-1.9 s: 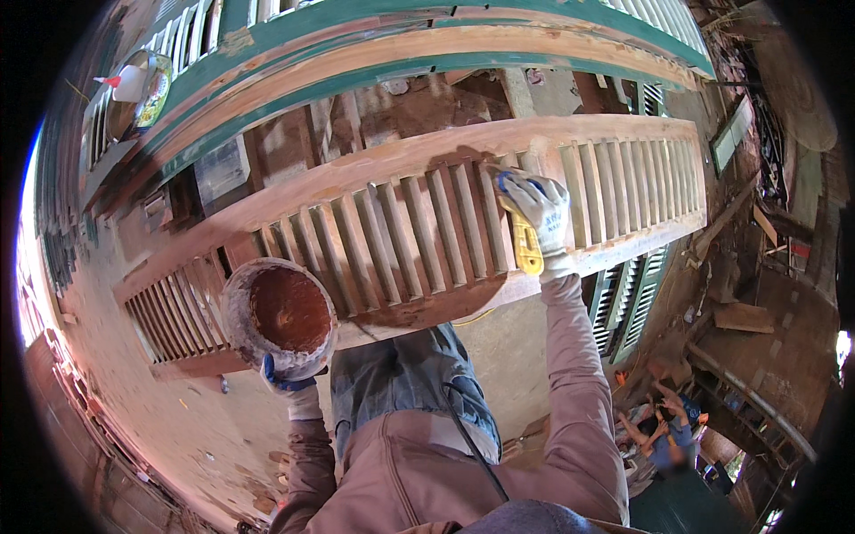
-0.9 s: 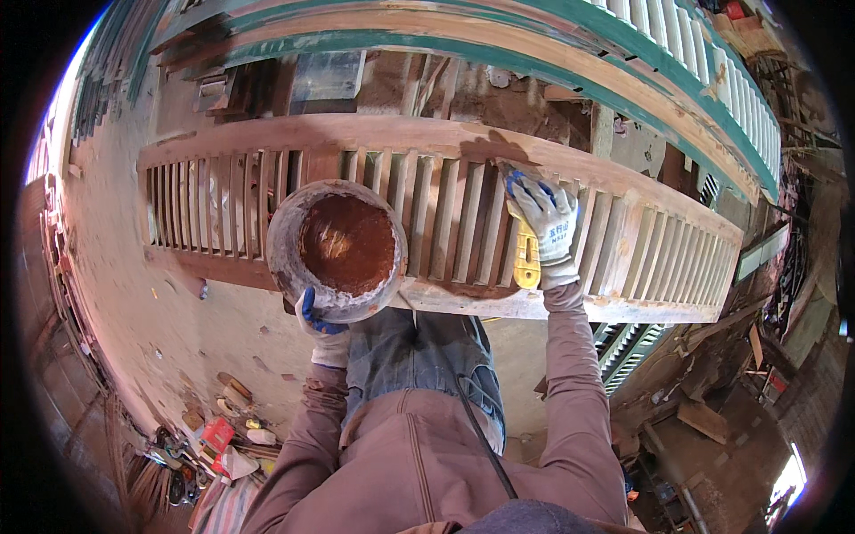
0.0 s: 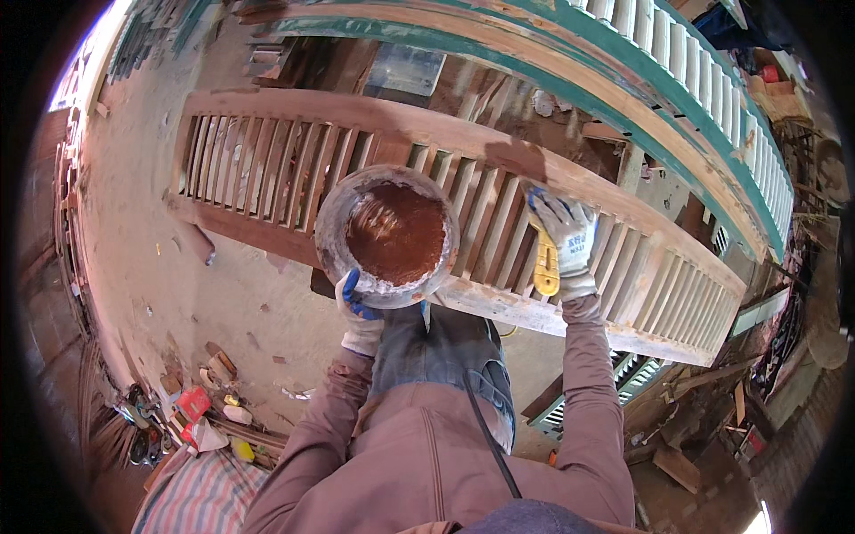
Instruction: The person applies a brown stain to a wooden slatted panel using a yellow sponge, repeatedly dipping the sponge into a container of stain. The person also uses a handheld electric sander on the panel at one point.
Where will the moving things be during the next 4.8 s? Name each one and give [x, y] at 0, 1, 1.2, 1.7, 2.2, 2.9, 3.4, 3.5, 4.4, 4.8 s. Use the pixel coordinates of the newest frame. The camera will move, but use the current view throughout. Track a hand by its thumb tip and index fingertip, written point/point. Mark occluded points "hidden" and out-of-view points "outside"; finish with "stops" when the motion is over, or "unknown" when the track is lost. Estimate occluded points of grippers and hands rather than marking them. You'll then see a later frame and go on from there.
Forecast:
round tub of brown paste: [389, 236] [360, 257] [367, 240] [336, 253] [256, 284] [211, 257] [183, 256] [182, 253] [172, 227] [167, 221]
yellow-handled putty knife: [544, 250] [547, 219] [550, 205] [363, 280] [240, 324] [206, 273] [190, 232] [196, 226] [196, 226] [192, 232]
left hand: [366, 290]/[353, 269] [343, 304]/[337, 290] [340, 289]/[347, 272] [326, 292]/[309, 265] [245, 314]/[239, 293] [195, 286]/[201, 267] [168, 287]/[172, 274] [166, 283]/[171, 270] [155, 252]/[155, 242] [154, 247]/[150, 237]
right hand: [535, 216]/[536, 199] [535, 197]/[526, 183] [541, 185]/[539, 172] [344, 280]/[337, 252] [238, 324]/[236, 305] [212, 287]/[195, 270] [188, 215]/[181, 201] [195, 207]/[188, 196] [197, 208]/[193, 196] [193, 214]/[190, 202]

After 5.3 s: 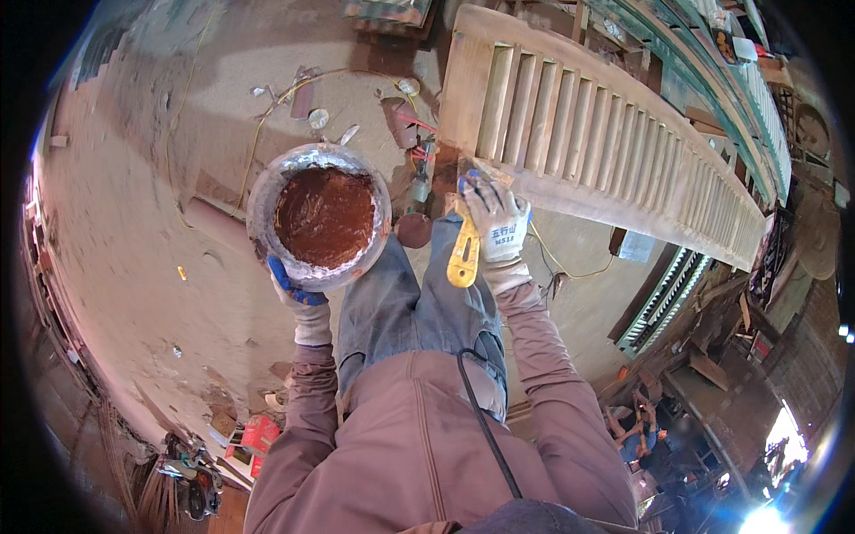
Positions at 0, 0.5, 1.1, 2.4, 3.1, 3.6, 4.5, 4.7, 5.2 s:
round tub of brown paste: [319, 216] [314, 207] [325, 210] [371, 220] [304, 232] [311, 232] [306, 232] stops
yellow-handled putty knife: [466, 234] [454, 258] [504, 259] [417, 243] [452, 256] [465, 256] [449, 264] [472, 263] [453, 252]
left hand: [292, 270]/[270, 251] [266, 260]/[261, 234] [271, 264]/[266, 233] [335, 271]/[309, 225] [276, 283]/[257, 259] [285, 296]/[261, 264] [291, 300]/[259, 269] [289, 297]/[257, 264] [285, 295]/[256, 265]
right hand: [468, 206]/[464, 185] [453, 232]/[450, 210] [502, 231]/[500, 212] [391, 244]/[395, 223] [450, 226]/[445, 206] [455, 227]/[454, 208] [445, 240]/[441, 223] [467, 228]/[470, 213] [461, 216]/[460, 196]

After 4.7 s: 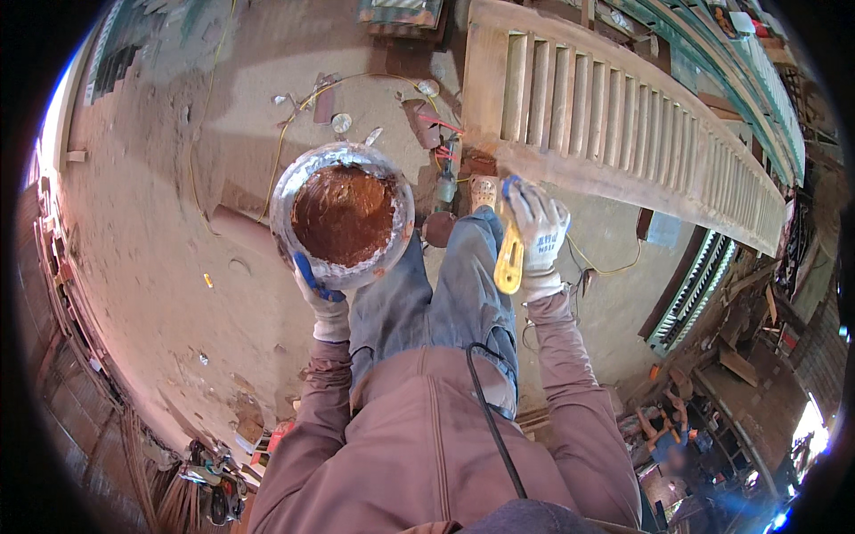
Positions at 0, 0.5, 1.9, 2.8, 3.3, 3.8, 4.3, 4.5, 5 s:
round tub of brown paste: [342, 215] [340, 214] [336, 199] [346, 199] [333, 203] [329, 200] [335, 205] [353, 210] [397, 240]
yellow-handled putty knife: [510, 240] [492, 229] [596, 280] [541, 330] [502, 323] [505, 292] [531, 293] [514, 283] [495, 313]
left hand: [326, 279]/[292, 250] [322, 277]/[291, 249] [309, 259]/[278, 234] [318, 272]/[284, 237] [290, 267]/[264, 229] [288, 277]/[261, 234] [306, 273]/[266, 240] [318, 297]/[277, 241] [340, 345]/[293, 266]
right hand: [504, 207]/[506, 190] [498, 194]/[496, 173] [594, 250]/[601, 235] [535, 301]/[540, 288] [506, 294]/[512, 279] [513, 266]/[526, 247] [545, 266]/[560, 248] [530, 266]/[545, 248] [509, 299]/[525, 274]

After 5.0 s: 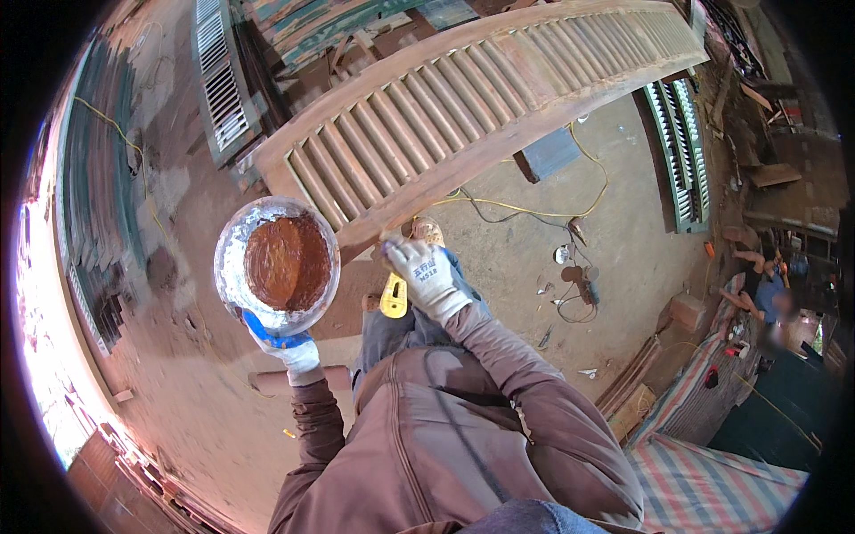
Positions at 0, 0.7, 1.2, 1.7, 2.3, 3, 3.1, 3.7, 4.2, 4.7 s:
round tub of brown paste: [278, 266] [281, 260] [281, 258] [273, 264] [274, 269] [282, 266] [288, 263] [284, 254] [261, 276] [250, 281]
yellow-handled putty knife: [395, 280] [512, 205] [541, 198] [526, 213] [472, 245] [415, 232] [365, 246] [277, 298] [393, 189] [411, 173]
left hand: [272, 329]/[244, 305] [270, 330]/[242, 305] [279, 328]/[241, 312] [248, 328]/[235, 304] [264, 330]/[246, 314] [266, 320]/[255, 308] [276, 325]/[264, 310] [273, 305]/[257, 293] [257, 328]/[243, 319] [250, 327]/[230, 326]
right hand: [399, 265]/[391, 241] [519, 182]/[515, 160] [538, 181]/[537, 161] [523, 193]/[515, 172] [468, 225]/[455, 211] [399, 226]/[391, 212] [342, 242]/[333, 229] [270, 289]/[265, 267] [370, 170]/[361, 152] [392, 160]/[379, 151]

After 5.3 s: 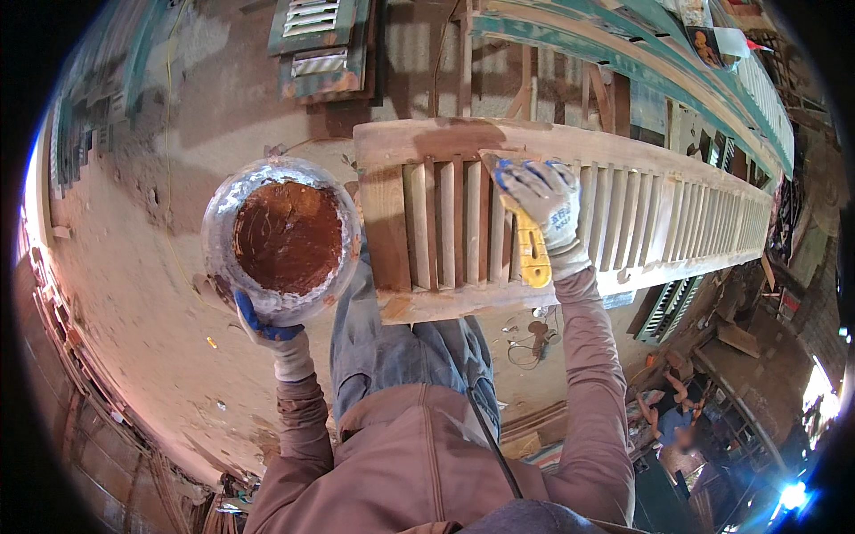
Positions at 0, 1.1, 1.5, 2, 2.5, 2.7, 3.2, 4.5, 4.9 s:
round tub of brown paste: [282, 242] [282, 242] [280, 240] [276, 228] [389, 238] [402, 242] [399, 246] [405, 244] [406, 245]
yellow-handled putty knife: [525, 230] [510, 245] [491, 249] [511, 289] [620, 266] [611, 249] [611, 238] [591, 229] [594, 234]
left hand: [268, 305]/[236, 287] [268, 308]/[236, 288] [272, 301]/[236, 286] [258, 290]/[233, 271] [361, 305]/[328, 272] [395, 310]/[343, 284] [388, 311]/[347, 292] stops
right hand: [507, 197]/[506, 179] [489, 212]/[484, 196] [471, 217]/[464, 203] [497, 254]/[497, 240] [612, 230]/[623, 216] [603, 217]/[609, 199] [601, 204]/[600, 191] [577, 195]/[567, 184] [581, 198]/[573, 187]

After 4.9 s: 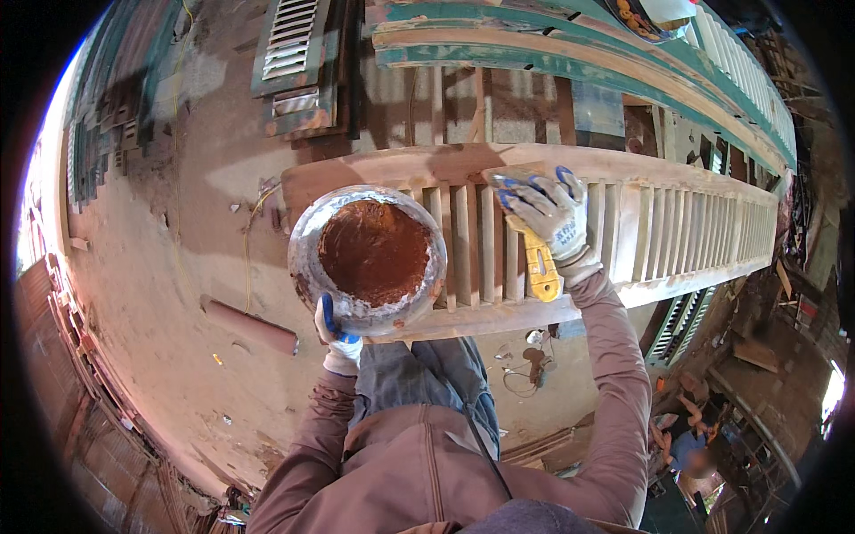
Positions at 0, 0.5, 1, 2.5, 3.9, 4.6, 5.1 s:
round tub of brown paste: [367, 259] [353, 257] [341, 256] [354, 217] [546, 223] [537, 223] [545, 230]
yellow-handled putty knife: [533, 246] [503, 245] [593, 283] [533, 378] [618, 305] [642, 328] [656, 331]
left hand: [346, 315]/[320, 298] [316, 303]/[314, 283] [338, 311]/[298, 285] [312, 263]/[313, 232] [509, 259]/[511, 239] [499, 266]/[496, 243] [512, 275]/[503, 249]
right hand: [519, 211]/[507, 201] [497, 210]/[486, 201] [595, 249]/[607, 235] [510, 372]/[520, 354] [631, 297]/[644, 284] [648, 318]/[654, 304] [664, 320]/[670, 304]

